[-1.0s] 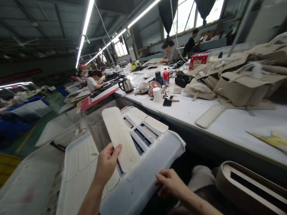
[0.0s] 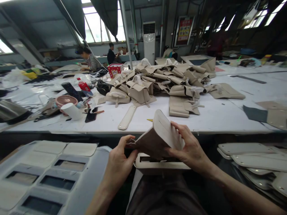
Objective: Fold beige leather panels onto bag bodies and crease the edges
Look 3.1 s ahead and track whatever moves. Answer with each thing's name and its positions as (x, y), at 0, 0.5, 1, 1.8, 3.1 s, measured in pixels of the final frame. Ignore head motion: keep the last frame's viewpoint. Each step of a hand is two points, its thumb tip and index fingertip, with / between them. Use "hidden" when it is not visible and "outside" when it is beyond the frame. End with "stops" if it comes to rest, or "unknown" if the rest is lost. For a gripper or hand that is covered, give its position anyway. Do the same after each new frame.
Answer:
cream oblong base panel with attached lining: (165, 133) (168, 145) (161, 158) (162, 157) (165, 157)
beige leather bag body: (161, 165) (163, 165) (166, 167) (166, 166) (168, 168)
left hand: (137, 149)/(134, 139) (133, 153)/(135, 149) (133, 154)/(145, 152) (133, 153)/(146, 153) (136, 154)/(143, 152)
right hand: (167, 147)/(170, 123) (171, 152)/(165, 135) (166, 172)/(156, 153) (152, 161)/(151, 158) (145, 164)/(142, 165)

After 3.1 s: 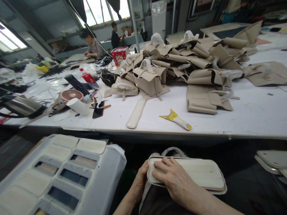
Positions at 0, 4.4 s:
left hand: (149, 163)/(157, 160) (249, 182)/(240, 178)
right hand: (160, 179)/(157, 181) (233, 179)/(235, 192)

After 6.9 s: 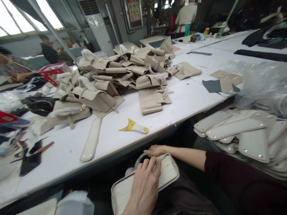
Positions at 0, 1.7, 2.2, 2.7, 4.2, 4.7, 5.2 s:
cream oblong base panel with attached lining: (144, 184) (139, 200) (145, 187) (145, 187) (142, 192) (142, 191) (146, 191)
beige leather bag body: (144, 185) (141, 203) (144, 184) (143, 179) (142, 184) (142, 184) (145, 186)
right hand: (142, 152)/(146, 154) (105, 194)/(107, 191) (136, 177)/(131, 172) (150, 168)/(146, 166) unknown

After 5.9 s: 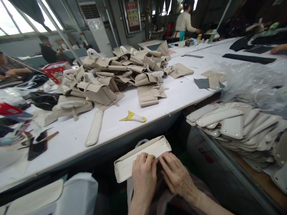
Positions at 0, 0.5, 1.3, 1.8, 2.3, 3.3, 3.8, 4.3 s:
cream oblong base panel with attached lining: (143, 159) (140, 158) (140, 158) (143, 158) (144, 157) (144, 156) (148, 153) (149, 154)
beige leather bag body: (143, 162) (140, 162) (141, 164) (144, 164) (144, 161) (141, 153) (145, 150) (145, 150)
yellow scraper with wrapped handle: (133, 117) (133, 117) (133, 117) (133, 117) (133, 117) (172, 146) (173, 144) (173, 143)
left hand: (153, 159)/(155, 161) (143, 164)/(144, 167) (113, 182)/(116, 175) (135, 182)/(136, 173) (121, 170)/(127, 165) (165, 124)/(169, 128) (176, 129)/(174, 149) (174, 141)/(174, 147)
right hand: (166, 171)/(160, 159) (154, 177)/(148, 162) (135, 190)/(128, 177) (128, 191)/(122, 179) (130, 159)/(126, 154) (166, 141)/(161, 147) unknown

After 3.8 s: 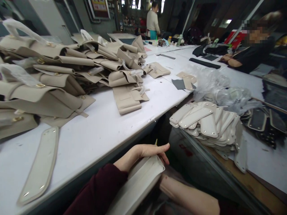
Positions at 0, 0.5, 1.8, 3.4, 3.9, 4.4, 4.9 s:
beige leather bag body: (134, 182) (135, 182) (135, 179) (140, 191) (141, 185) (140, 189) (141, 188)
yellow scraper with wrapped handle: (162, 155) (162, 153) (169, 182) (168, 166) (150, 148) (157, 150) (163, 151)
left hand: (169, 144)/(169, 167) (170, 162)/(168, 165) (162, 172)/(168, 157) (151, 156)/(152, 164) (151, 155)/(153, 163) (151, 155)/(149, 166) (151, 157)/(144, 143)

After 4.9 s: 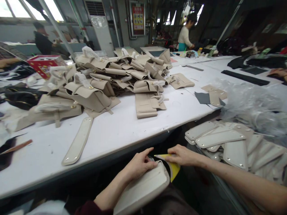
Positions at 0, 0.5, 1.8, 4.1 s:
cream oblong base panel with attached lining: (144, 189) (139, 190) (137, 193) hidden
beige leather bag body: (143, 191) (136, 189) (133, 191) hidden
yellow scraper with wrapped handle: (171, 164) (168, 159) (169, 168) (101, 185)
left hand: (157, 165)/(153, 149) (158, 166)/(160, 156) (158, 165)/(155, 169) unknown
right hand: (166, 159)/(173, 162) (156, 154)/(165, 152) (157, 156)/(165, 161) (76, 212)/(95, 188)

